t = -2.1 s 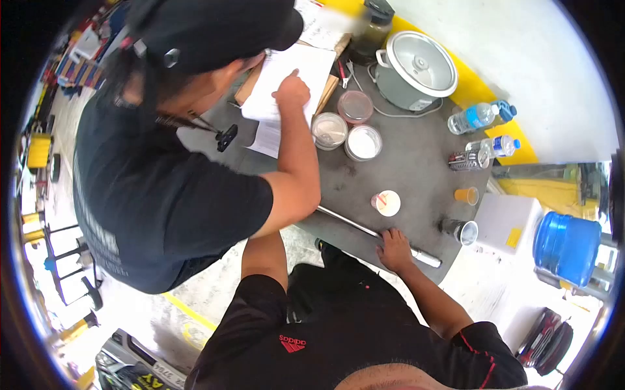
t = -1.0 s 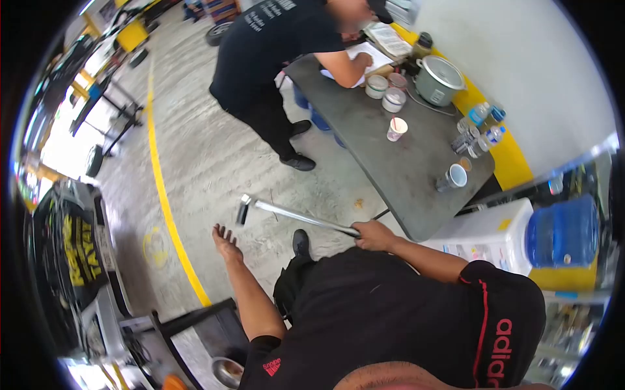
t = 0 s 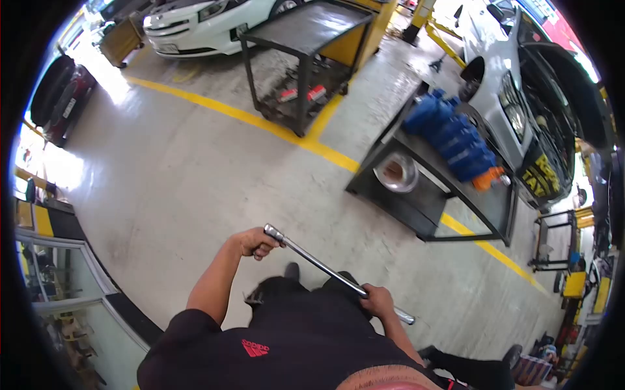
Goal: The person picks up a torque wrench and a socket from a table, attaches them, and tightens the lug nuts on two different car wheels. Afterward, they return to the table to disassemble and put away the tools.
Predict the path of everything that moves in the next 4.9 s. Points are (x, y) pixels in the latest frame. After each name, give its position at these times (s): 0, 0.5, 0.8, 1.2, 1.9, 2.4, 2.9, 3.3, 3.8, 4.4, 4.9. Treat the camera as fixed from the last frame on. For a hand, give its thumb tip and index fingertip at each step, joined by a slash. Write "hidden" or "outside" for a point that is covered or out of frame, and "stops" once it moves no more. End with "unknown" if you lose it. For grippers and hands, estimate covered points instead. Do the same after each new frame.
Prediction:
long chrome torque wrench: (337, 276) (274, 166) (212, 111) (192, 26) outside outside outside outside outside outside outside
dark deep socket: (260, 252) (180, 171) (150, 133) hidden hidden outside outside outside outside outside outside
left hand: (277, 242)/(281, 244) (197, 186)/(199, 188) (152, 150)/(155, 149) (146, 23)/(156, 21) outside outside outside outside outside outside/(302, 2) outside
right hand: (362, 294)/(362, 287) (291, 165)/(298, 166) (223, 99)/(225, 100) (199, 35)/(207, 36) outside/(232, 0) outside outside outside outside outside outside

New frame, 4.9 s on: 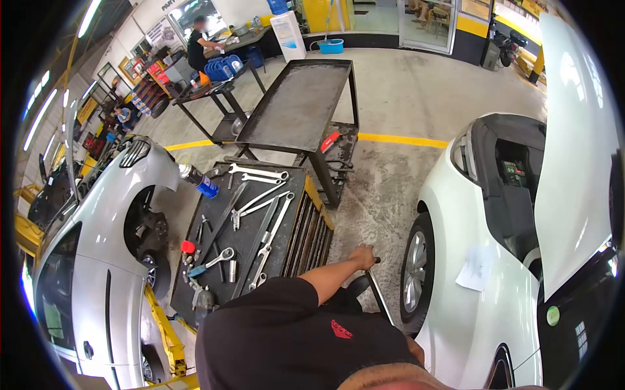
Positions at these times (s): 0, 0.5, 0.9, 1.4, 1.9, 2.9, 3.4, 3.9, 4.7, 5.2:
long chrome torque wrench: (384, 307) hidden hidden hidden hidden (384, 292) (370, 331) (384, 350) (357, 298) (382, 257)
dark deep socket: (376, 260) hidden hidden hidden hidden (377, 225) (369, 260) (370, 274) (320, 240) (258, 195)
left hand: (372, 256)/(368, 251) (343, 274)/(342, 263) (355, 269)/(355, 260) (358, 274)/(358, 265) (345, 279)/(346, 272) (357, 232)/(355, 228) (367, 254)/(365, 263) (370, 273)/(366, 278) (276, 191)/(296, 146) (263, 223)/(258, 193)
right hand: (395, 344)/(397, 350) (387, 341)/(390, 346) (383, 341)/(386, 347) (385, 344)/(389, 349) (388, 345)/(393, 350) (387, 330)/(394, 329) (373, 349)/(378, 348) (387, 374)/(391, 378) (379, 325)/(388, 324) (353, 289)/(364, 294)

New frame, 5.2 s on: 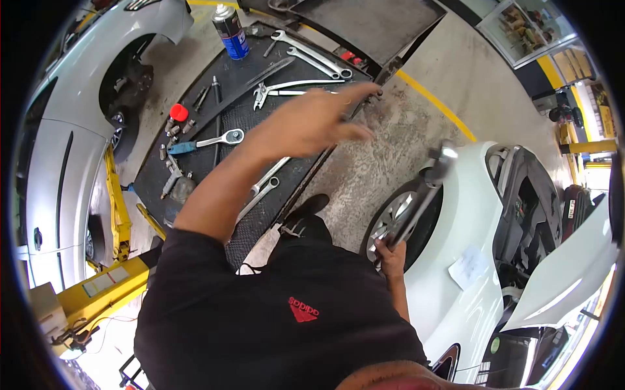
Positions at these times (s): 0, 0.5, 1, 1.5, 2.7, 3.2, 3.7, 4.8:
long chrome torque wrench: (410, 216) (411, 225) (383, 263) (367, 265) (408, 245) (282, 164) (259, 146) (259, 146)
dark deep socket: (374, 95) (313, 229) (284, 223) (315, 254) hidden (311, 284) (320, 263) (291, 224)
blue drawer of hand tools: (310, 172) (310, 172) (303, 186) (312, 206) stops
left hand: (364, 136)/(369, 90) (318, 233)/(322, 221) (272, 209)/(274, 212) (318, 236)/(321, 232) (331, 268)/(329, 256) (315, 276)/(319, 269) (322, 250)/(324, 252) (280, 214)/(283, 216)
right hand: (375, 237)/(382, 247) (392, 226)/(394, 230) (350, 268)/(356, 271) (348, 271)/(348, 276) (407, 217)/(402, 236) (276, 85)/(283, 103) (250, 128)/(260, 119) (384, 272)/(386, 267)

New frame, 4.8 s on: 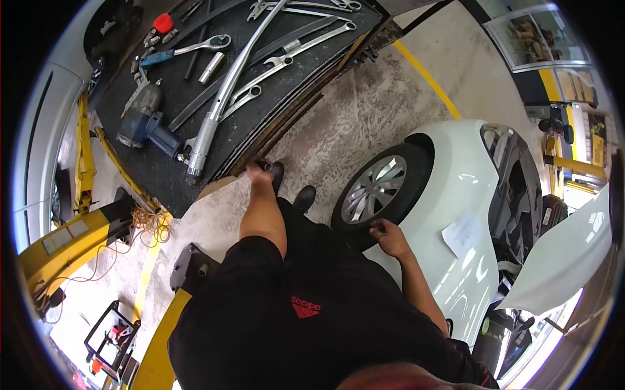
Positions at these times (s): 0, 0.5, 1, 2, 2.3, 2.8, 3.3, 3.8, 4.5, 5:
long chrome torque wrench: (234, 73) (234, 73) (234, 73) (234, 73) (234, 73) (234, 73) (234, 73) (234, 73) (234, 73) (242, 59)
dark deep socket: (264, 166) (295, 220) (288, 191) (262, 196) (265, 215) (304, 182) (263, 207) (217, 210) (218, 272) (177, 249)
chrome extension bar: hidden hidden hidden (301, 163) (301, 163) (343, 172) (308, 175) (247, 176) (195, 220) (175, 169)
blue drawer with socket case: (291, 127) (317, 144) stops
grey-green socket case lid: hidden (303, 118) (312, 131) (308, 106) (308, 106) (308, 106) (308, 106) (308, 106) hidden hidden
left hand: (253, 153)/(256, 155) (303, 196)/(306, 194) (290, 173)/(291, 173) (267, 180)/(268, 178) (269, 195)/(272, 199) (315, 187)/(313, 171) (295, 197)/(296, 196) (242, 204)/(246, 198) (206, 232)/(213, 231) (181, 193)/(191, 189)
right hand: (371, 227)/(372, 222) (315, 184)/(312, 172) (337, 201)/(330, 187) (313, 152)/(314, 139) (306, 147)/(316, 142) (365, 164)/(364, 160) (329, 169)/(324, 160) (259, 162)/(248, 135) (251, 45)/(261, 53) (244, 27)/(259, 42)

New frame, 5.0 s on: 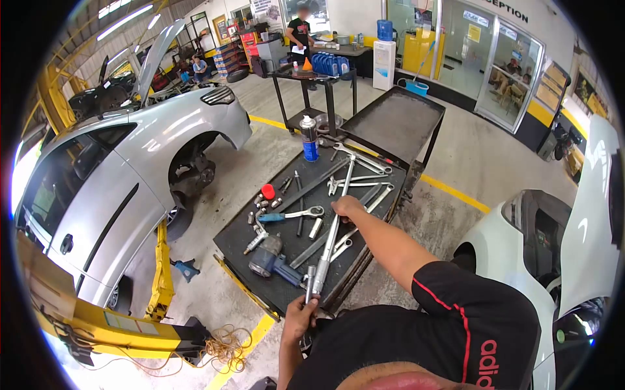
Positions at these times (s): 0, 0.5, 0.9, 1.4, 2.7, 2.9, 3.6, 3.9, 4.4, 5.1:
long chrome torque wrench: (336, 222) (354, 225) (415, 198) (406, 245) (377, 266) (384, 258) (425, 257) (415, 264) (402, 328) (416, 324)
dark deep socket: (306, 336) (281, 290) (294, 205) hidden hidden hidden hidden (453, 154) (448, 244) (446, 284)
chrome extension bar: (310, 285) (295, 259) (301, 173) (345, 188) (335, 231) (353, 204) (407, 227) (421, 233) (438, 240) (438, 280)
left hand: (315, 298)/(319, 298) (287, 266)/(300, 277) (304, 193)/(306, 186) (341, 202)/(336, 198) (344, 242)/(329, 254) (364, 219)/(349, 237) (492, 144)/(475, 127) (452, 123)/(457, 126) (420, 231)/(419, 232) (420, 290)/(420, 292)
right hand: (332, 201)/(341, 210) (353, 190)/(352, 202) (400, 201)/(402, 205) (399, 261)/(402, 259) (388, 286)/(389, 280) (391, 276)/(391, 271) (410, 290)/(412, 274) (404, 316)/(406, 313) (420, 346)/(418, 337) (443, 315)/(440, 328)

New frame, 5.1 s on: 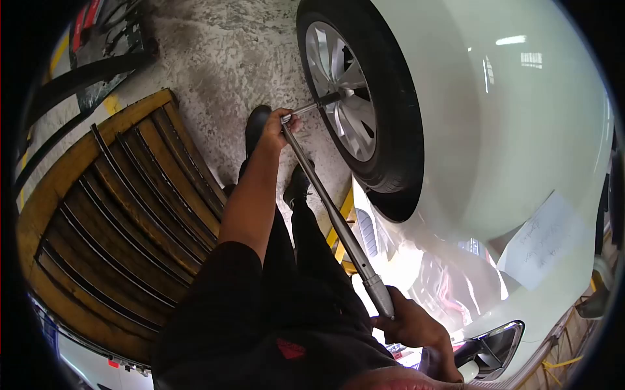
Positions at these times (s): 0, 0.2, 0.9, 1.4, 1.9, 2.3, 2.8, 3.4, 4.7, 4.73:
long chrome torque wrench: (332, 213) (339, 213) (323, 196) (324, 198) (318, 197) (318, 190) (305, 191) (316, 167) (312, 177) (312, 177)
dark deep socket: (331, 97) (337, 96) (335, 95) (336, 97) (335, 98) (332, 100) (298, 91) (323, 81) (323, 88) (323, 89)
chrome extension bar: (306, 108) (314, 106) (313, 102) (314, 105) (312, 106) (311, 107) (280, 104) (305, 87) (303, 93) (303, 93)
left hand: (287, 107)/(291, 108) (293, 106)/(297, 108) (298, 96)/(296, 99) (295, 98)/(295, 105) (296, 97)/(297, 103) (301, 104)/(300, 105) (274, 102)/(276, 103) (294, 85)/(291, 86) stops
right hand: (372, 318)/(381, 298) (377, 318)/(385, 292) (341, 258)/(346, 248) (344, 261)/(351, 258) (333, 252)/(341, 250) (338, 260)/(345, 258) (339, 276)/(352, 274) (337, 238)/(346, 234) (329, 238)/(335, 234) (331, 240)/(336, 235)

